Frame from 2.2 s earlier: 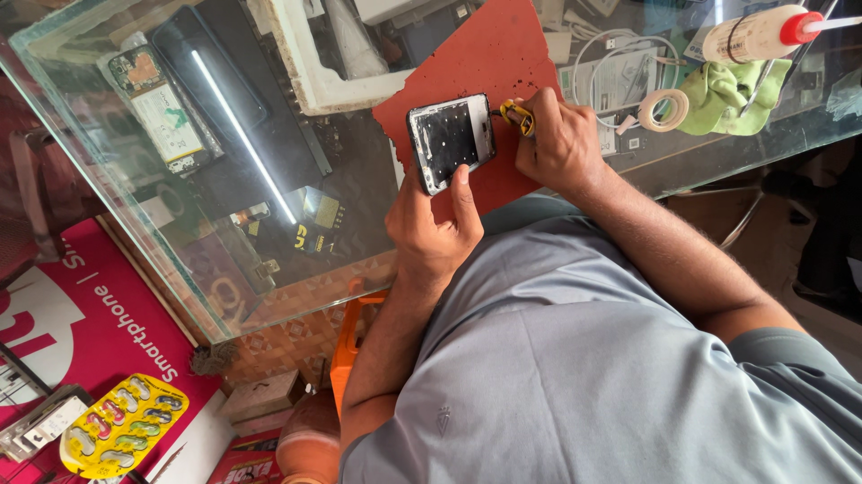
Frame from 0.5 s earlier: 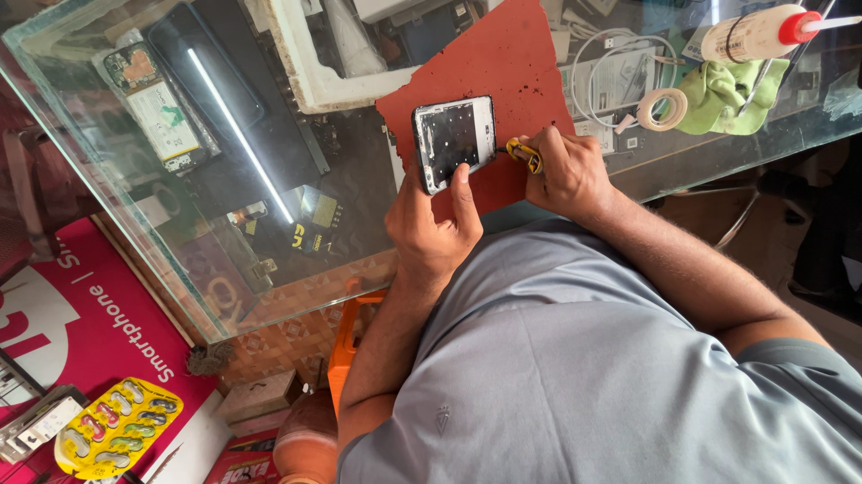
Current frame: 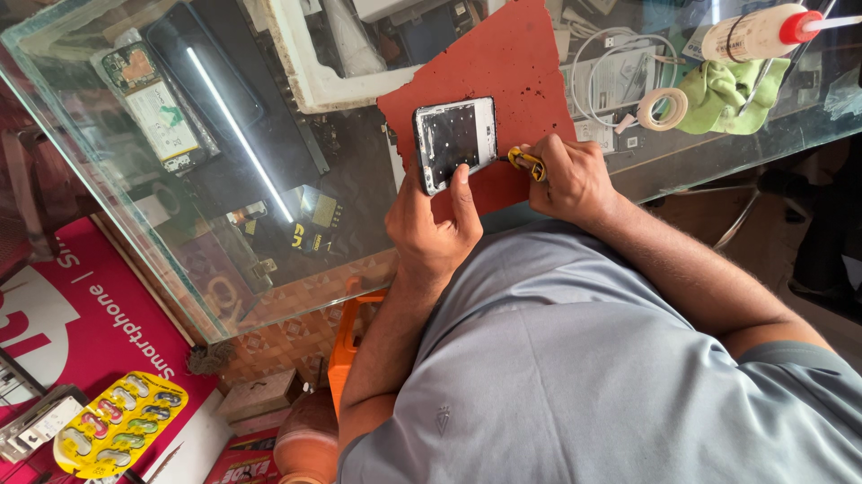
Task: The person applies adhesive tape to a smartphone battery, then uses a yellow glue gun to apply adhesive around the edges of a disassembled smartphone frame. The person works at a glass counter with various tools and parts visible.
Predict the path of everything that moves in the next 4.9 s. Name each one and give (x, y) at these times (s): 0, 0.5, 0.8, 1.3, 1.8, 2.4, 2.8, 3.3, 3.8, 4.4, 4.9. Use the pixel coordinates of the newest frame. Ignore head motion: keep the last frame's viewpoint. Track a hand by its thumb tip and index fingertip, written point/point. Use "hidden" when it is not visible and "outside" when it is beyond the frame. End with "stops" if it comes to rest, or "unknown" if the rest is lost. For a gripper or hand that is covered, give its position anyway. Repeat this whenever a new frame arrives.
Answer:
disassembled smartphone frame: (455, 142) (454, 143) (443, 137) (446, 146) (458, 112) (487, 97) stops
yellow glue tube: (527, 163) (526, 153) (558, 142) (525, 160) (547, 102) (556, 36) (521, 19) (518, 20) (516, 27) (517, 35) (519, 44)
left hand: (463, 168)/(441, 147) (461, 168)/(439, 147) (428, 181)/(412, 141) (335, 150)/(410, 130) (420, 123)/(416, 90) (478, 77)/(451, 4) stops
right hand: (548, 167)/(540, 155) (545, 161)/(537, 146) (558, 142)/(565, 145) (516, 160)/(511, 165) (541, 96)/(545, 101) (548, 28)/(559, 37) (519, 15)/(535, 19) (525, 30)/(534, 16) (530, 38)/(532, 26) (533, 50)/(531, 30) (535, 61)/(536, 43)

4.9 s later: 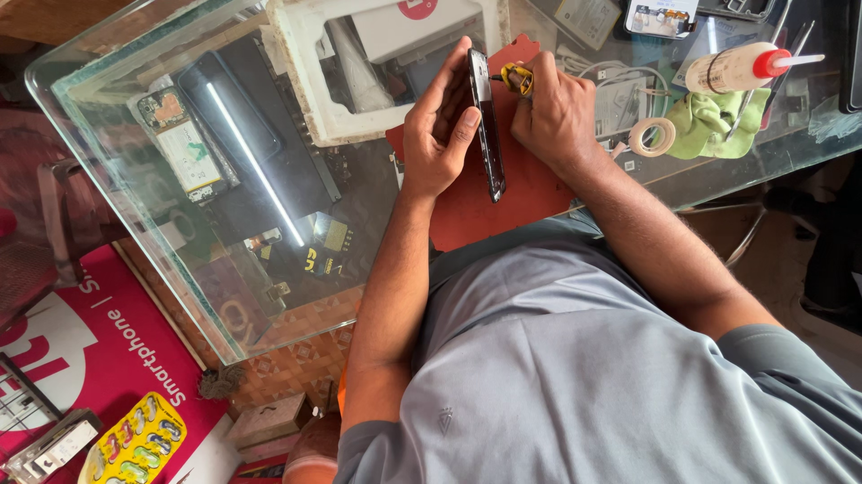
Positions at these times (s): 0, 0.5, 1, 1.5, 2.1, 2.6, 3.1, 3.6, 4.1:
yellow glue tube: (517, 78) (519, 85) (521, 96) (523, 105) (521, 115) (523, 124) (524, 135) (525, 145) (524, 156)
right hand: (533, 93)/(533, 77) (535, 99)/(536, 85) (538, 106)/(537, 97) (541, 115)/(537, 105) (541, 127)/(536, 113) (543, 138)/(534, 118) (545, 149)/(533, 127) (546, 162)/(533, 137) (549, 170)/(535, 149)

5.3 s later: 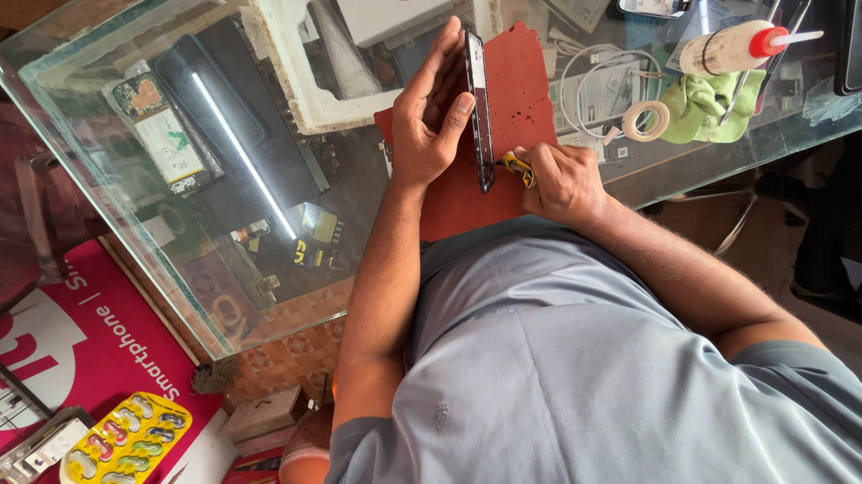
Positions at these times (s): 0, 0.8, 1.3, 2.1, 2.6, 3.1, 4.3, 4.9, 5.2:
disassembled smartphone frame: (480, 112) (479, 113) (464, 115) (439, 145) (442, 142) stops
yellow glue tube: (519, 167) (519, 180) (563, 148) (528, 189) (525, 187) (527, 185) (528, 178) (528, 175) (529, 170)
left hand: (470, 95)/(450, 33) (470, 94)/(449, 34) (428, 96)/(436, 60) (415, 173)/(390, 117) (419, 178)/(392, 116) (422, 178)/(393, 115) (424, 177)/(395, 115) (424, 176)/(392, 114) (423, 168)/(388, 110)
right hand: (544, 176)/(529, 160) (544, 187)/(528, 170) (556, 149)/(557, 149) (543, 195)/(538, 185) (539, 193)/(534, 186) (541, 192)/(537, 184) (546, 190)/(537, 173) (547, 186)/(542, 172) (540, 173)/(542, 163)

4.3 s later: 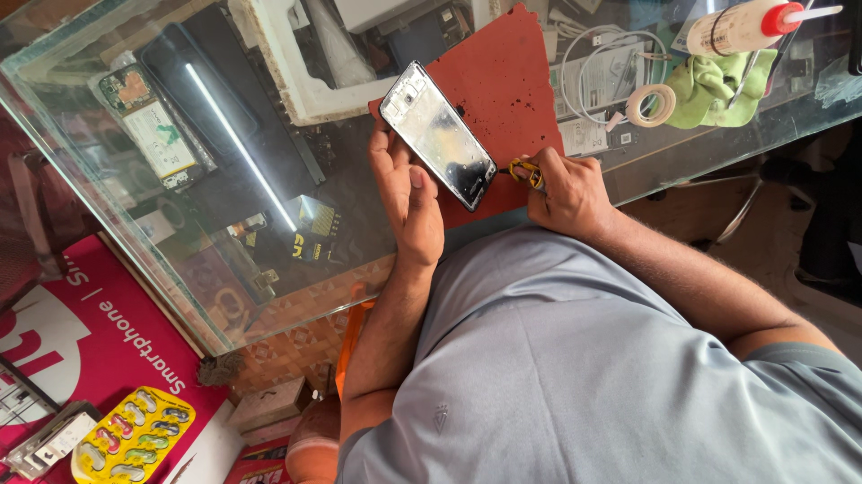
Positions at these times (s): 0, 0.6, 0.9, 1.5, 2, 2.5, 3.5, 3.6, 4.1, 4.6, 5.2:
disassembled smartphone frame: (438, 134) (439, 136) (439, 132) (457, 151) (451, 140) stops
yellow glue tube: (527, 171) (527, 168) (527, 163) (607, 100) (532, 149) (455, 184) (515, 258) (515, 259) (505, 255) (391, 334) (386, 191)
small white glue cap: (611, 124) (611, 124) (611, 124) (611, 124) (611, 124) (599, 157) (563, 249) (563, 251) (519, 267) (402, 314) (376, 171)
left hand: (418, 173)/(388, 109) (418, 172)/(386, 108) (418, 164)/(382, 104) (413, 116)/(445, 97) (540, 199)/(493, 84) (494, 173)/(485, 170) (554, 246)/(513, 242) (553, 247)/(512, 244) (528, 249)/(500, 242) (406, 335)/(402, 320) (388, 202)/(363, 183)
right hand: (546, 183)/(536, 166) (547, 179)/(541, 165) (539, 166)/(541, 155) (611, 102)/(606, 95) (541, 143)/(530, 126) (592, 154)/(566, 129) (569, 244)/(569, 226) (567, 245)/(567, 228) (508, 257)/(529, 254) (612, 177)/(584, 183) (569, 110)/(592, 104)

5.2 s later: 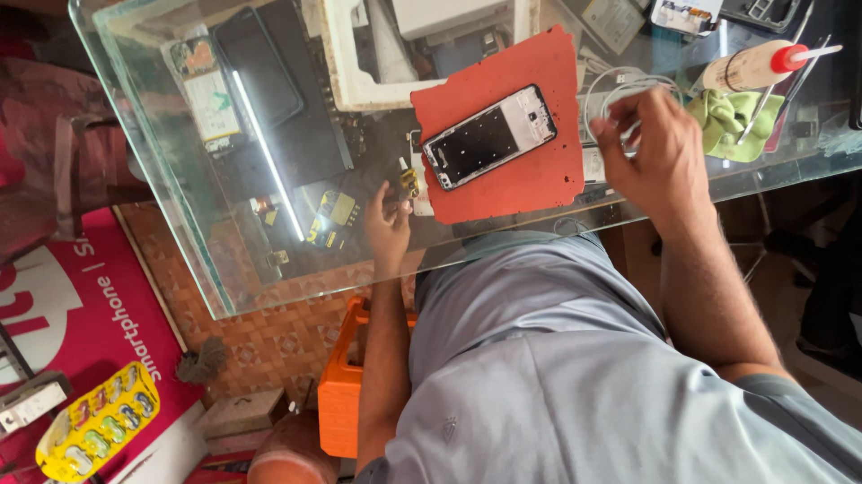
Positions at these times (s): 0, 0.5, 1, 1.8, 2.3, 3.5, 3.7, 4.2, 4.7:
yellow glue tube: (409, 184) (393, 167) (398, 180) (497, 229) (532, 195) (477, 127) (463, 129) (460, 124) (488, 146)
small white glue cap: (403, 164) (377, 165) (417, 198) (498, 265) hidden (418, 180) (419, 179) stops
left hand: (409, 196)/(388, 175) (408, 210)/(384, 196) (404, 193)/(389, 178) (503, 253)/(476, 221) (527, 198)/(528, 183) (389, 172)/(416, 165) (393, 169)/(418, 158) stops
right hand: (598, 118)/(620, 114) (584, 132)/(586, 142) (521, 210)/(525, 210) (513, 225)/(512, 200) (535, 214)/(533, 181) (486, 130)/(491, 124) (472, 132)/(477, 123) (471, 127)/(472, 123) (503, 152)/(501, 148)

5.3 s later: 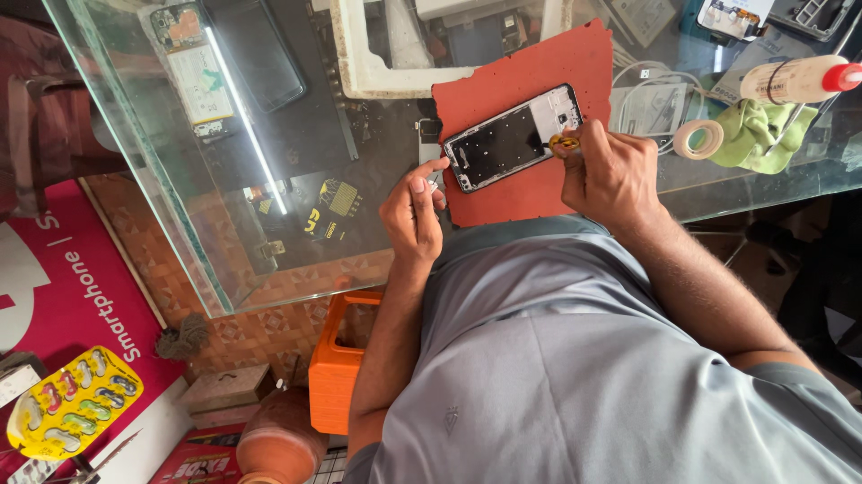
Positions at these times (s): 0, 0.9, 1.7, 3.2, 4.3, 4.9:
yellow glue tube: (564, 141) (562, 102) (592, 137) (481, 137) (543, 245) (555, 271)
small white glue cap: (434, 181) (435, 184) (435, 182) (434, 179) (620, 234) (592, 266)
left hand: (417, 177)/(442, 162) (418, 178)/(443, 174) (417, 177)/(441, 162) (417, 179)/(439, 168) (571, 261)/(557, 216) (578, 249)/(583, 213)
right hand: (572, 145)/(577, 146) (563, 103)/(575, 109) (588, 133)/(603, 141) (498, 140)/(498, 127) (619, 235)/(627, 221) (583, 285)/(595, 265)

